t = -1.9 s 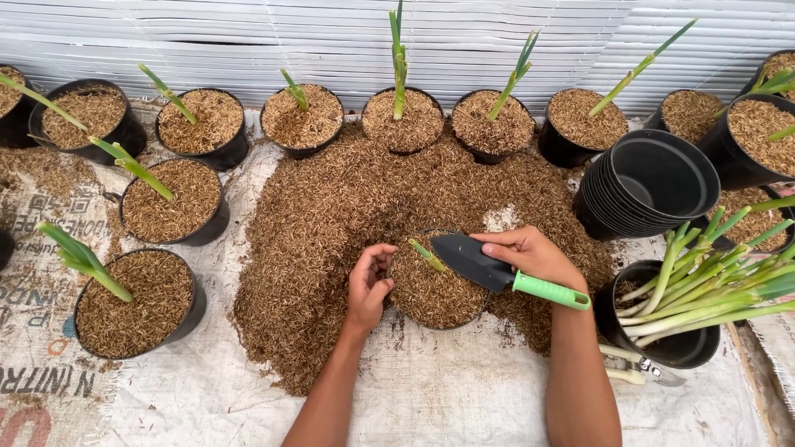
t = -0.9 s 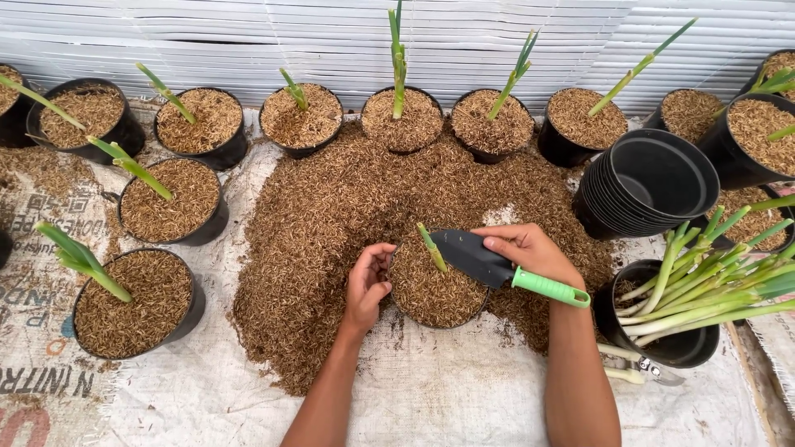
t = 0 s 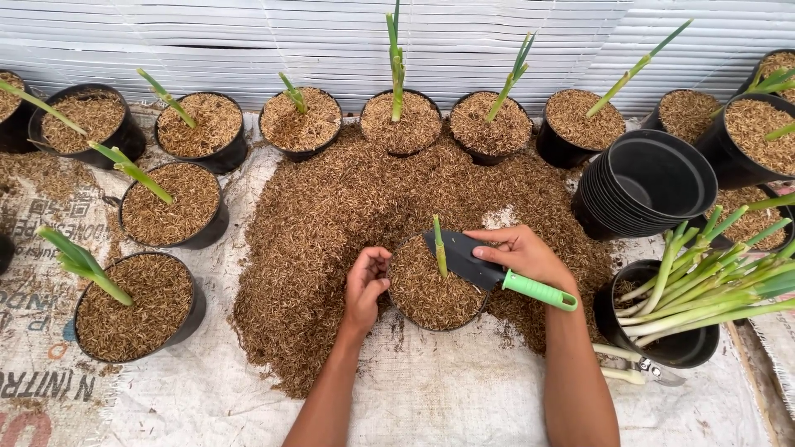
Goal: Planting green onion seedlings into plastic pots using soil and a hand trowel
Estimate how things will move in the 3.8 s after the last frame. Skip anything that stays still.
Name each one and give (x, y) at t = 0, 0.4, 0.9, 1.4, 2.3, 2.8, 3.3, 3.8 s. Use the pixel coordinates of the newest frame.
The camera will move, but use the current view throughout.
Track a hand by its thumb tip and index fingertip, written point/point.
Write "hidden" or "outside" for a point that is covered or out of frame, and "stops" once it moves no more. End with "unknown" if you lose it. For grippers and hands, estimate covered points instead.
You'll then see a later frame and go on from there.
hand trowel with black blade and green handle: (498, 274) (497, 262) (496, 272) (494, 262) (502, 256) (499, 270) (499, 270) (494, 266)
left hand: (387, 280)/(391, 259) (385, 263)/(389, 251) (389, 280)/(390, 260) (386, 264)/(390, 255) (386, 266)/(392, 248) (381, 269)/(395, 248) (388, 287)/(388, 265) (386, 265)/(396, 253)
right hand: (473, 253)/(460, 232) (474, 235)/(465, 214) (473, 249)/(462, 231) (472, 235)/(462, 218) (483, 227)/(473, 209) (479, 245)/(467, 227) (482, 244)/(470, 229) (472, 239)/(459, 222)

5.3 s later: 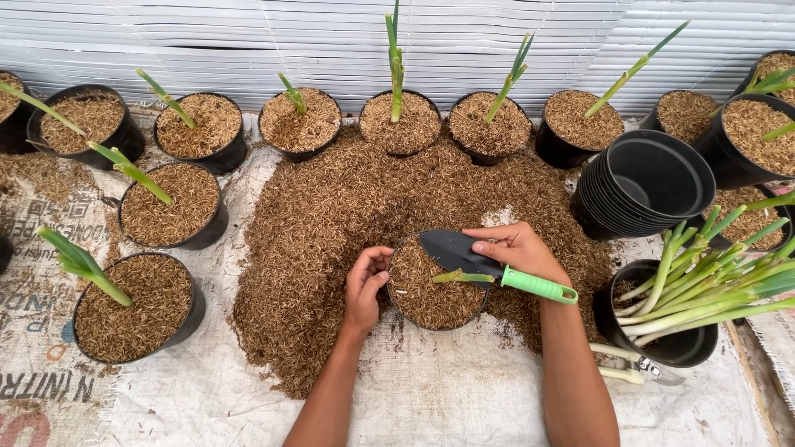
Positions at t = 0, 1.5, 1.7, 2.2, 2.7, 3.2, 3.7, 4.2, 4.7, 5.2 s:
black plastic pot with soil and green onion seedling: (437, 283) (436, 283) (437, 281) (437, 282) (438, 281) (438, 280) (437, 281) (428, 276) (367, 221) (212, 110)
hand trowel with black blade and green handle: (496, 271) (494, 275) (500, 259) (496, 269) (493, 273) (504, 240) (498, 250) stops
left hand: (386, 273)/(392, 255) (389, 285)/(396, 250) (386, 284)/(395, 250) (385, 264)/(394, 249) (384, 279)/(393, 250) (399, 289)/(398, 241) (428, 348)/(394, 249) (432, 332)/(386, 243) (395, 276)/(312, 209) (260, 129)/(154, 122)
right hand: (473, 247)/(461, 229) (469, 254)/(457, 235) (483, 231)/(473, 213) (476, 244)/(464, 228) (472, 247)/(459, 231) (504, 212)/(495, 194) (493, 253)/(482, 232) (486, 274)/(466, 264) (494, 232)/(490, 221) (494, 230)/(489, 221)

